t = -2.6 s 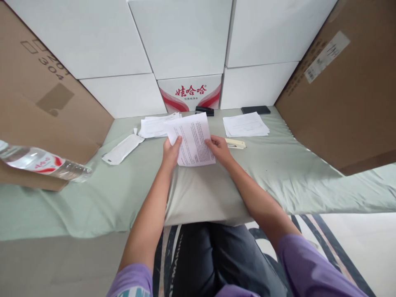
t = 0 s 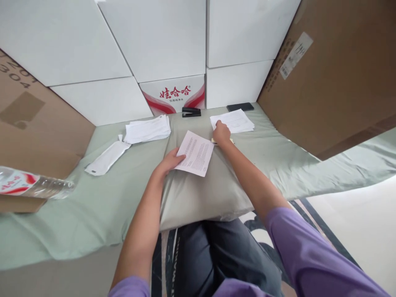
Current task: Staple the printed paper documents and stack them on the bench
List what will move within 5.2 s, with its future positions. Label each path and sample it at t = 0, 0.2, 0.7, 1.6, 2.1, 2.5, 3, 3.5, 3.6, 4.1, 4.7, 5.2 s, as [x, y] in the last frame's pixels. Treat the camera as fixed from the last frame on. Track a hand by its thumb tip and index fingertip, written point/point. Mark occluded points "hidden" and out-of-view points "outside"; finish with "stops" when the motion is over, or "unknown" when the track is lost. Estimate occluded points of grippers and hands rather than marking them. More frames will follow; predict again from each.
printed text sheets: [194, 153] [195, 155] [197, 162] [197, 163] [194, 161] [194, 161] [191, 160] [189, 161] [188, 162] [186, 161] [191, 145] [195, 141]
left hand: [187, 156]/[186, 153] [186, 156]/[186, 153] [195, 140]/[196, 139] [215, 142]/[210, 140] [213, 144]/[213, 140] [214, 143]/[212, 140] [213, 140]/[212, 141] [210, 143]/[207, 141] [212, 146]/[207, 141] [208, 143]/[207, 142] [182, 132]/[182, 128] [185, 128]/[183, 124]
right hand: [219, 131]/[216, 128] [219, 131]/[216, 128] [214, 132]/[212, 130] [213, 133]/[212, 131] [214, 132]/[213, 131] [213, 135]/[210, 135] [216, 144]/[214, 141] [218, 141]/[216, 137] [218, 141]/[216, 135] [219, 134]/[216, 129] [199, 145]/[198, 145] [203, 140]/[204, 146]

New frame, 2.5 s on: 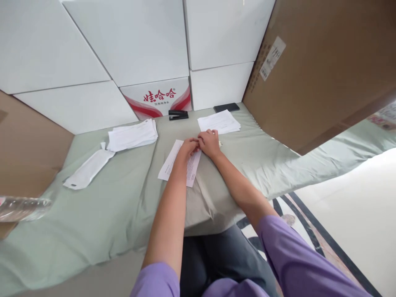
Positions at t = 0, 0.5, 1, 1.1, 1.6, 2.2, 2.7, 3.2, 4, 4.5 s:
printed text sheets: [183, 163] [181, 162] [178, 164] [177, 164] [175, 163] [178, 147] [182, 143] [194, 118] [194, 118] [220, 110]
left hand: [202, 144]/[201, 141] [202, 141]/[200, 142] [199, 144]/[196, 142] [200, 146]/[195, 142] [196, 144]/[196, 143] [168, 135]/[168, 131] [171, 131]/[169, 127] [174, 131]/[167, 126] [173, 131]/[174, 135] [178, 133]/[179, 132]
right hand: [201, 136]/[198, 136] [205, 145]/[202, 142] [206, 141]/[204, 138] [206, 141]/[204, 136] [206, 135]/[204, 130] [188, 147]/[186, 147] [191, 142]/[193, 147] [206, 127]/[207, 134] [207, 125]/[211, 133] [227, 122]/[230, 126]

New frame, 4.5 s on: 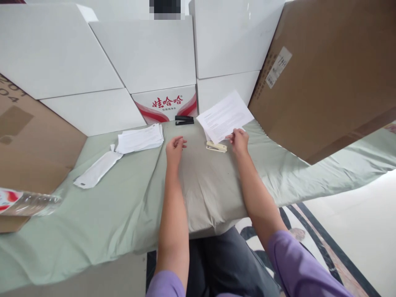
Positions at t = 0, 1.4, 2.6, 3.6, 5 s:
printed text sheets: [225, 117] [223, 128] stops
densely printed text sheets: [140, 139] [140, 137] [133, 132] hidden [172, 146]
left hand: [182, 139]/[184, 138] [164, 143]/[153, 135] [131, 140]/[127, 138] unknown
right hand: [231, 129]/[234, 133] [234, 136]/[236, 131] [237, 133]/[239, 130] [219, 133]/[218, 127] [188, 151]/[185, 149]

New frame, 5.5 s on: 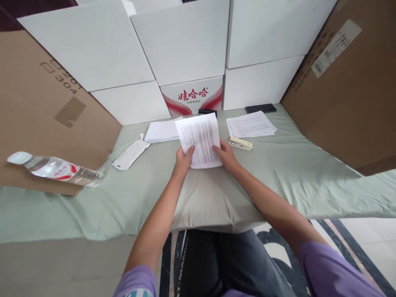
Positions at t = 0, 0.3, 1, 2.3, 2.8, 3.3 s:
densely printed text sheets: [200, 142] [205, 151] [211, 157] [218, 166] [219, 167] [220, 168]
left hand: [194, 146]/[193, 143] [197, 151]/[196, 145] [204, 156]/[204, 152] [207, 169]/[203, 171] [233, 140]/[227, 140] [228, 140]/[227, 142]

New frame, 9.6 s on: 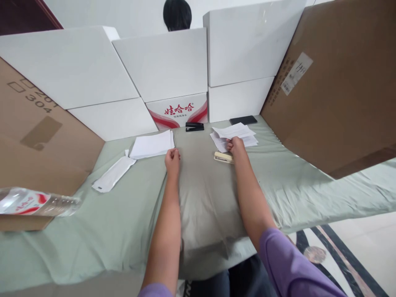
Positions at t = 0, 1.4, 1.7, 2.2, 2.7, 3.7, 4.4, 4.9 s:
invoice sheets with QR code: [152, 145] [152, 145] [152, 144] [152, 144] [152, 144] [159, 145] [186, 172] [188, 173]
left hand: [177, 150]/[178, 151] [173, 151]/[167, 142] [172, 150]/[168, 145] [163, 146]/[163, 148] [166, 150]/[167, 148] [127, 125]/[128, 122] [159, 149]/[161, 152] [161, 155]/[162, 160]

